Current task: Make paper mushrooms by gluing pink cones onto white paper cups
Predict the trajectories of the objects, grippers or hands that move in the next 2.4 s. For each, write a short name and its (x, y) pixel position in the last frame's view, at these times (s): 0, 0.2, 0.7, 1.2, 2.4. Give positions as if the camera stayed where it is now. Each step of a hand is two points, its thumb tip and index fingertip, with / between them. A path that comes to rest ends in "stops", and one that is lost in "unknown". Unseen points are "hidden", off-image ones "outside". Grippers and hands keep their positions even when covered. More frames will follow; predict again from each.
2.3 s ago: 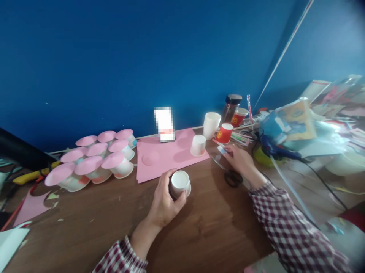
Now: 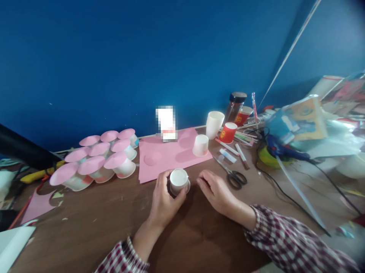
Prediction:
white paper cup: (179, 181) (180, 182) (184, 186) (184, 190) (186, 191)
pink paper cone: (152, 158) (152, 158) (152, 158) (153, 157) (196, 163)
left hand: (184, 186)/(174, 172) (185, 187)/(177, 172) (185, 195)/(180, 172) (186, 200)/(184, 175) (170, 181)/(169, 169)
right hand: (200, 180)/(201, 186) (201, 176)/(208, 187) (196, 162)/(195, 162) (151, 162)/(155, 154) (203, 158)/(196, 149)

